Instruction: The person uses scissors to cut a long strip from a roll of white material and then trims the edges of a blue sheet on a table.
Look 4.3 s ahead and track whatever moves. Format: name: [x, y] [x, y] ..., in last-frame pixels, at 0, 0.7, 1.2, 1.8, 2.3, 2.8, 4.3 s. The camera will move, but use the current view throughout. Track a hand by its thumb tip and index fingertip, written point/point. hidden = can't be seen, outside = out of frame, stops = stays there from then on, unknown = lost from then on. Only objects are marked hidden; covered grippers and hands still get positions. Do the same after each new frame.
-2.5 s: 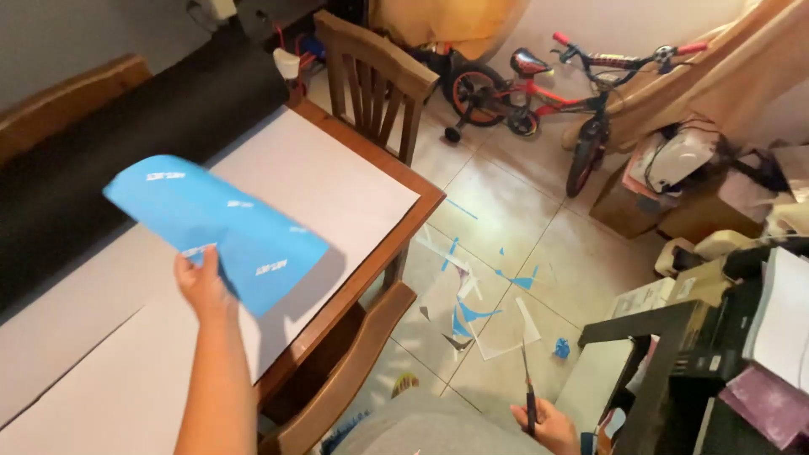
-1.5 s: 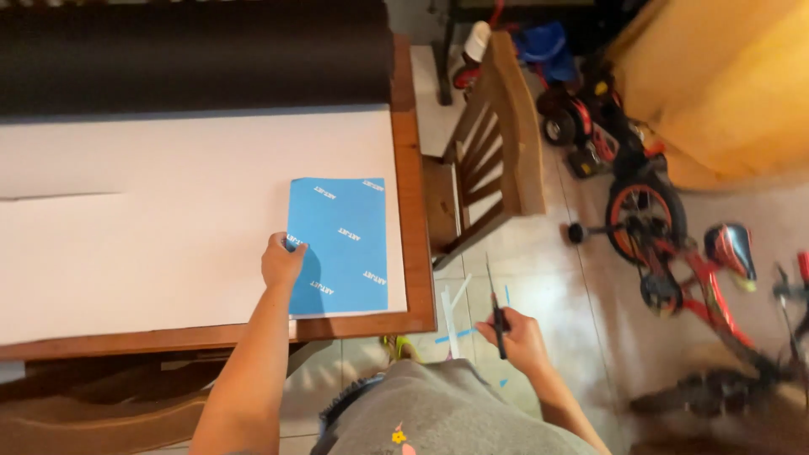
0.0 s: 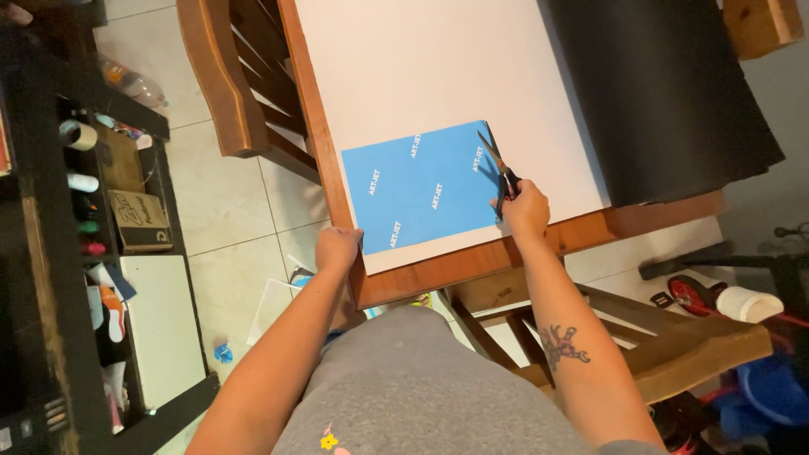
black-handled scissors: [504, 174] [506, 181] [503, 180] [557, 244] [539, 281] [531, 264] [531, 245]
left hand: [360, 232]/[356, 241] [361, 249]/[358, 253] [361, 249]/[357, 253] [426, 241]/[429, 217] [476, 249]/[488, 224] [478, 262]/[491, 228] [475, 268]/[494, 231]
right hand: [494, 202]/[506, 200] [499, 209]/[507, 205] [500, 208]/[506, 206] [539, 261]/[547, 274] [521, 290]/[530, 312] [514, 275]/[528, 293] [515, 263]/[527, 284]

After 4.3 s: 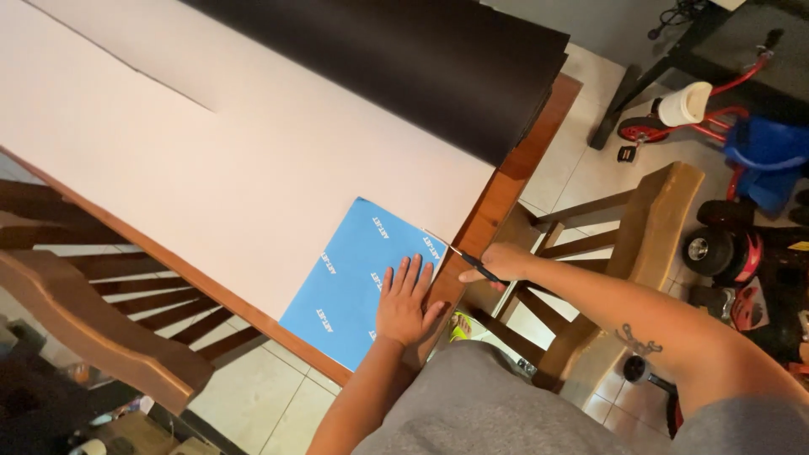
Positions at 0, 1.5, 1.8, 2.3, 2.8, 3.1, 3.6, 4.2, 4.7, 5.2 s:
black-handled scissors: [463, 255] [441, 243] [439, 244] [432, 238] [424, 236] [419, 233] [411, 228] [404, 224] [396, 219] [384, 213]
right hand: [463, 282]/[489, 285] [434, 271]/[463, 271] [443, 269]/[462, 271] [436, 261]/[452, 268] [435, 256]/[447, 266] [428, 251]/[439, 265] [418, 249]/[433, 259] [411, 241]/[426, 258] [404, 240]/[417, 246] [392, 235]/[404, 240]

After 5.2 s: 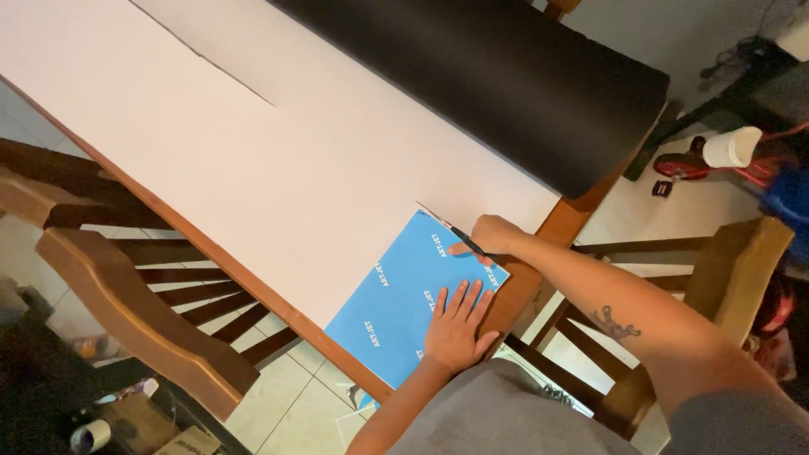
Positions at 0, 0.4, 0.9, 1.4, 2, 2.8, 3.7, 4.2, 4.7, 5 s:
black-handled scissors: [456, 231] [450, 228] [450, 224] [437, 219] [423, 209] [412, 200] [381, 182] [369, 176] [363, 173] [362, 172]
left hand: [499, 333]/[492, 291] [499, 333]/[491, 291] [496, 295]/[483, 258] [497, 301]/[485, 257] stops
right hand: [462, 255]/[475, 261] [463, 247]/[470, 258] [464, 248]/[475, 252] [428, 246]/[460, 249] [411, 235]/[446, 241] [401, 227]/[436, 230] [372, 204]/[407, 207] [362, 199]/[395, 203] [355, 194]/[388, 199] [360, 194]/[388, 194]

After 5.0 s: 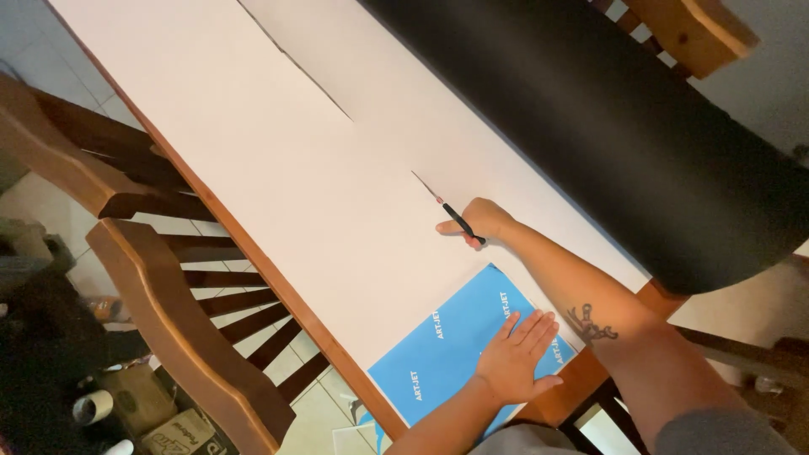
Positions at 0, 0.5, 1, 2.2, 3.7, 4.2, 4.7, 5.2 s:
black-handled scissors: [447, 209] [435, 194] [425, 182] [405, 161] [380, 140] [370, 132] [363, 123] [360, 122]
left hand: [562, 379]/[556, 324] [560, 380]/[556, 325] [563, 381]/[559, 325] [556, 353]/[560, 320] [562, 350]/[564, 326] stops
right hand: [438, 230]/[473, 240] [424, 218]/[460, 226] [414, 205]/[443, 209] [398, 183]/[427, 188] [370, 159]/[398, 162] [360, 151]/[387, 154] [352, 143]/[380, 143] [355, 148]/[383, 151]

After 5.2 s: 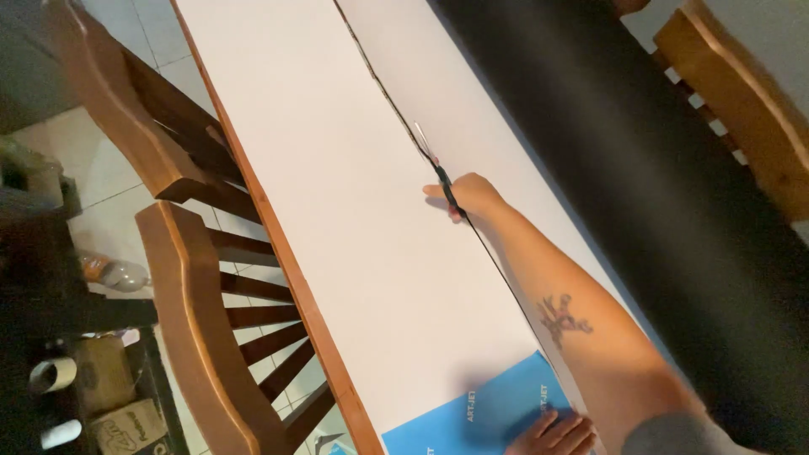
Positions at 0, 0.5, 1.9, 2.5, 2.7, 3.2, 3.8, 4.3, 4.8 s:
blue ART-JET paper sheet: [488, 422] [492, 432] outside outside [497, 435] [210, 166] outside outside outside
black-handled scissors: [440, 171] [632, 396] outside outside outside [496, 367] [443, 225] outside outside
left hand: outside/[593, 434] outside/[603, 445] outside/[430, 448] [450, 416]/[440, 407] [451, 389]/[447, 385] [126, 132]/[144, 130] outside outside outside
right hand: [426, 193]/[455, 204] [607, 417]/[625, 427] outside outside outside unknown

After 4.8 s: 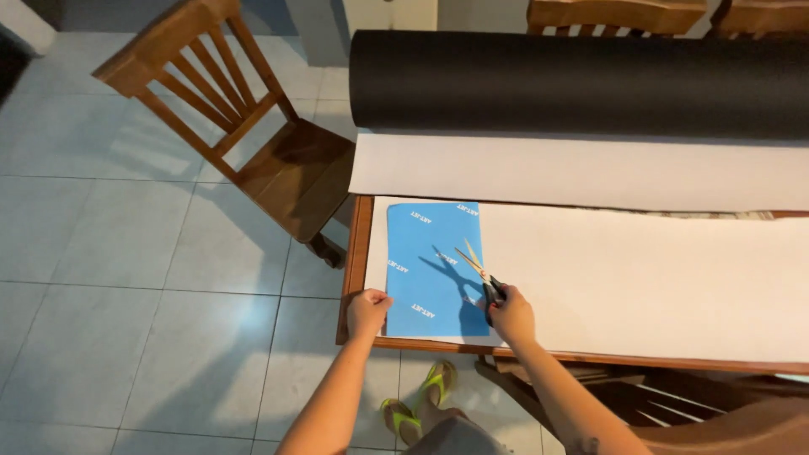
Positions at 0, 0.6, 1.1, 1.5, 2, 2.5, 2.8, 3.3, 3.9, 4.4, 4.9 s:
blue ART-JET paper sheet: [436, 268] [419, 266] [416, 263] [416, 267] [415, 268] [415, 267] [412, 256] stops
black-handled scissors: [487, 281] [469, 274] [465, 279] [463, 285] [463, 286] [471, 284] [486, 343] [465, 408] [458, 378] [459, 373] [458, 365]
left hand: [390, 301]/[386, 299] [370, 294]/[364, 295] [361, 288]/[357, 289] [362, 290]/[359, 294] [361, 292]/[359, 294] [364, 292]/[360, 293] [413, 302]/[416, 278] [428, 306]/[439, 276] stops
right hand: [492, 305]/[500, 293] [473, 299]/[478, 291] [466, 302]/[472, 290] [467, 307]/[473, 295] [466, 308]/[472, 297] [455, 295]/[472, 289] [458, 355]/[478, 352] [444, 419]/[452, 438] [437, 387]/[449, 408] [439, 383]/[451, 407] [442, 376]/[447, 397]

